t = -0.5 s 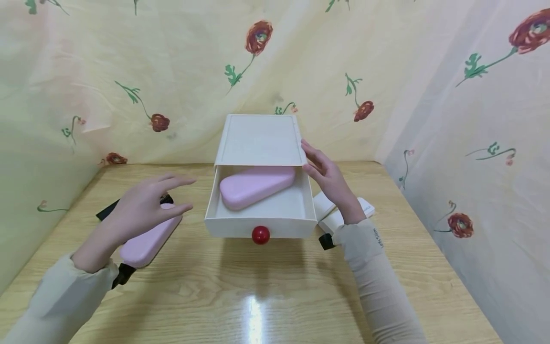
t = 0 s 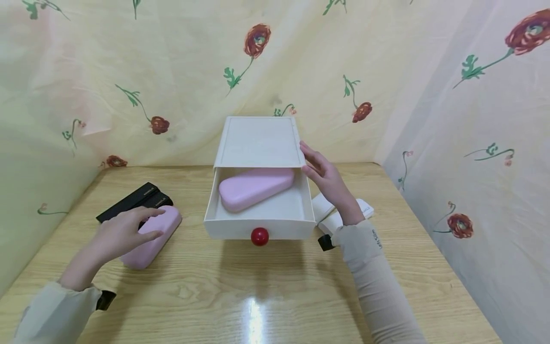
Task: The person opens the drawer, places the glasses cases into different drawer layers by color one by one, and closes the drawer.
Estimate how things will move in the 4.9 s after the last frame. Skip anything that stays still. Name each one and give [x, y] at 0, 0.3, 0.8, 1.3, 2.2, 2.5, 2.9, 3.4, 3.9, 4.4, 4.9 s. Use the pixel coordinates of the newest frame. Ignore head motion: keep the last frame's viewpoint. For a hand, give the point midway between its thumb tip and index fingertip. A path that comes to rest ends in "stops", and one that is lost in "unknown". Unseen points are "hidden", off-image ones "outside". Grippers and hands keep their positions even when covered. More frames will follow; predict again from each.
pink glasses case: [154, 240] [154, 240] [154, 240] [156, 237] [157, 238] [156, 238] [154, 233] [149, 219] [150, 204] [169, 190] [199, 183]
left hand: [174, 222] [163, 234] [161, 237] [163, 237] [165, 236] [165, 236] [162, 232] [158, 218] [157, 204] [172, 190] [202, 184]

